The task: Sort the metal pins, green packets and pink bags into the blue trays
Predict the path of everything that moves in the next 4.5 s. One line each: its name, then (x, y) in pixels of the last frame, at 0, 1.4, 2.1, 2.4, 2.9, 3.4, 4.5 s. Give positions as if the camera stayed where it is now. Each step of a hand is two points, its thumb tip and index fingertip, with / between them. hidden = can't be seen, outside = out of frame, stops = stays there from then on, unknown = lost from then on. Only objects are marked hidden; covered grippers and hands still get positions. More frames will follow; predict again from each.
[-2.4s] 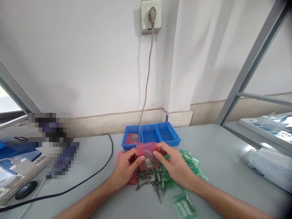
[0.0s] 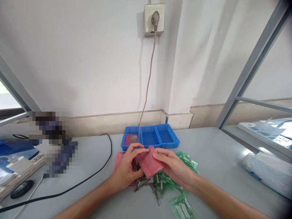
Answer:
pink bag of small parts: (149, 161) (147, 151) (147, 153) (147, 152) (150, 155) (151, 155) (148, 147)
left hand: (147, 169)/(149, 152) (139, 154)/(142, 142) (139, 153)/(144, 147) (140, 153)/(145, 154) (141, 154)/(139, 166) (140, 154)/(149, 159) (143, 157)/(146, 152)
right hand: (153, 152)/(151, 160) (155, 151)/(152, 148) (157, 152)/(152, 153) (155, 151)/(152, 152) (156, 148)/(156, 146) (157, 146)/(156, 151) (157, 148)/(156, 149)

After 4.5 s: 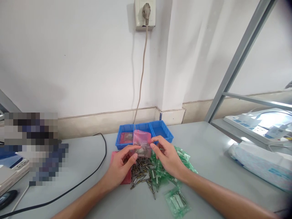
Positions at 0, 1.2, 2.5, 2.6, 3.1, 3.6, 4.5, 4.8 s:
pink bag of small parts: (143, 144) (141, 155) (140, 153) (140, 149) (124, 134) (124, 134) (127, 135) (127, 136)
left hand: (138, 154)/(141, 149) (133, 150)/(134, 156) (129, 150)/(135, 146) (129, 148)/(133, 147) (120, 135)/(116, 128) (122, 137)/(123, 134) (123, 139)/(127, 137) (126, 140)/(128, 140)
right hand: (152, 144)/(151, 145) (148, 152)/(149, 155) (149, 149)/(146, 152) (150, 148)/(145, 151) (151, 144)/(147, 143) stops

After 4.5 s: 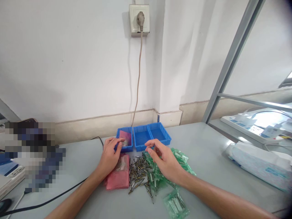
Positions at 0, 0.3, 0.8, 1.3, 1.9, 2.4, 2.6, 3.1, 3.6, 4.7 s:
pink bag of small parts: (119, 173) (119, 173) (119, 173) (119, 173) (119, 173) (126, 176) (125, 167) (132, 170) (137, 165) (142, 166)
left hand: (121, 143)/(125, 140) (124, 144)/(126, 144) (126, 145)/(126, 143) (132, 167)/(128, 166) (134, 170)/(129, 162) (133, 183)/(133, 166) (130, 163)/(133, 161) (124, 173)/(131, 164) (128, 158)/(130, 156) (131, 163)/(133, 165)
right hand: (149, 148)/(146, 147) (149, 149)/(146, 148) (147, 154)/(145, 154) (147, 166)/(146, 161) (147, 163)/(148, 163) (147, 163)/(146, 162) (147, 164)/(147, 162) (139, 174)/(138, 169) (145, 158)/(145, 161) (145, 159)/(145, 163)

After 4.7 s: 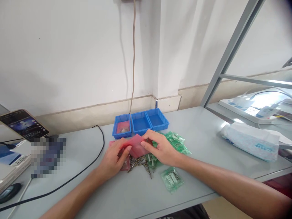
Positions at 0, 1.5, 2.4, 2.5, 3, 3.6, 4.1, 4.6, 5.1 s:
pink bag of small parts: (135, 146) (136, 135) (130, 139) (131, 138) (133, 141) (137, 139) (136, 138) (135, 134) (123, 128)
left hand: (130, 147)/(132, 149) (124, 147)/(134, 138) (125, 141)/(128, 143) (126, 141)/(127, 146) (128, 142)/(129, 149) (124, 143)/(130, 140) (130, 154)/(136, 150) (125, 147)/(130, 136) (119, 131)/(122, 128)
right hand: (143, 142)/(143, 146) (147, 132)/(146, 138) (144, 140)/(135, 141) (143, 139)/(135, 139) (144, 141)/(135, 140) (148, 140)/(141, 137) (146, 135)/(144, 137) (146, 137)/(144, 136) (146, 137)/(143, 134)

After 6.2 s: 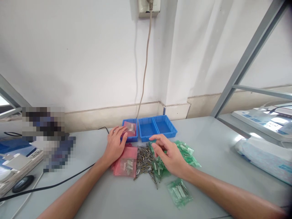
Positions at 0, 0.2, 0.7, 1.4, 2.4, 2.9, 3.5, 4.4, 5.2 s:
pink bag of small parts: (125, 166) (125, 166) (125, 166) (125, 166) (128, 169) (133, 147) (136, 147) (147, 144) (140, 146)
left hand: (126, 134)/(127, 129) (127, 134)/(128, 129) (128, 135)/(130, 134) (129, 136)/(131, 136) (128, 137)/(132, 137) (129, 144)/(131, 131) (135, 144)/(133, 156) (136, 153)/(141, 146) (135, 146)/(130, 158)
right hand: (154, 144)/(150, 141) (154, 144)/(150, 141) (152, 144)/(149, 145) (143, 171)/(136, 165) (142, 195)/(135, 170) (145, 183)/(137, 152) (152, 153)/(140, 146) (155, 144)/(154, 137) (153, 144)/(149, 148)

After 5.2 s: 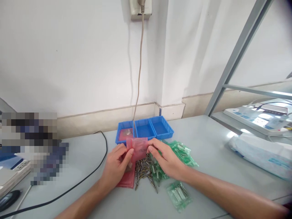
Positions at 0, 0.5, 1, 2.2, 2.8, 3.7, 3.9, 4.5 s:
pink bag of small parts: (137, 150) (141, 153) (143, 147) (141, 154) (141, 152) (147, 153) (146, 150) (136, 149)
left hand: (132, 149)/(127, 163) (133, 154)/(135, 159) (134, 164)/(140, 152) (132, 158)/(140, 154) (129, 153)/(136, 152) (136, 164)/(142, 157) (129, 155)/(140, 152) (128, 151)/(132, 147)
right hand: (150, 146)/(147, 150) (149, 144)/(151, 140) (150, 142)/(148, 148) (147, 151)/(145, 147) (152, 148)/(145, 152) (150, 143)/(150, 139) (153, 142)/(149, 148) (148, 152)/(142, 156)

